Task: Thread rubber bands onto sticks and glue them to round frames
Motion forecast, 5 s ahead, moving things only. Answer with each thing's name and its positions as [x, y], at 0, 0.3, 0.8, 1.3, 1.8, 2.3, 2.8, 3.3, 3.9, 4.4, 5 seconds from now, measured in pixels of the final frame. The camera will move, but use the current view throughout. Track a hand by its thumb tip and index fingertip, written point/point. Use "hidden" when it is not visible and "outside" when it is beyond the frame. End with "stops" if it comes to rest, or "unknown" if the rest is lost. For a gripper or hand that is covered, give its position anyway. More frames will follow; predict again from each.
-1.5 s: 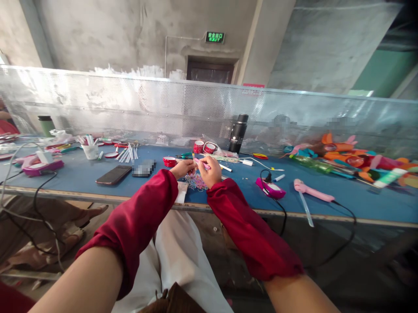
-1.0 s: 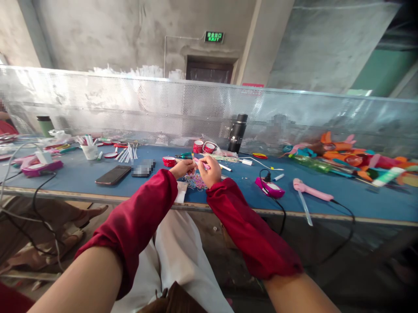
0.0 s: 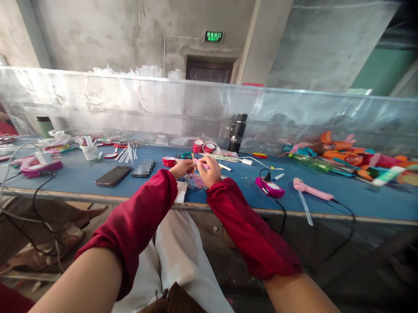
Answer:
pink pen-shaped tool: [203, 165] [203, 165] [203, 165] [204, 164] [212, 161] [223, 157] [221, 164] [220, 163] [203, 160] hidden hidden
thin stick with yellow-green tip: [193, 158] [193, 158] [193, 158] [192, 158] [191, 157] [187, 153] [188, 156] [189, 156] [189, 154] [185, 152] [185, 151]
left hand: [200, 164]/[193, 169] [198, 164]/[194, 169] [199, 164]/[193, 169] [199, 164]/[193, 169] [196, 162]/[195, 167] [191, 157]/[192, 162] [192, 159]/[192, 162] [192, 160]/[191, 160] [197, 159]/[194, 162] [193, 155]/[191, 158] [193, 154]/[190, 156]
right hand: [200, 161]/[199, 164] [200, 161]/[200, 164] [200, 162]/[200, 164] [200, 161]/[199, 165] [209, 158]/[206, 157] [222, 159]/[220, 155] [219, 165]/[222, 168] [216, 167]/[220, 169] [195, 162]/[198, 164] [204, 158]/[201, 161] [202, 161]/[200, 160]

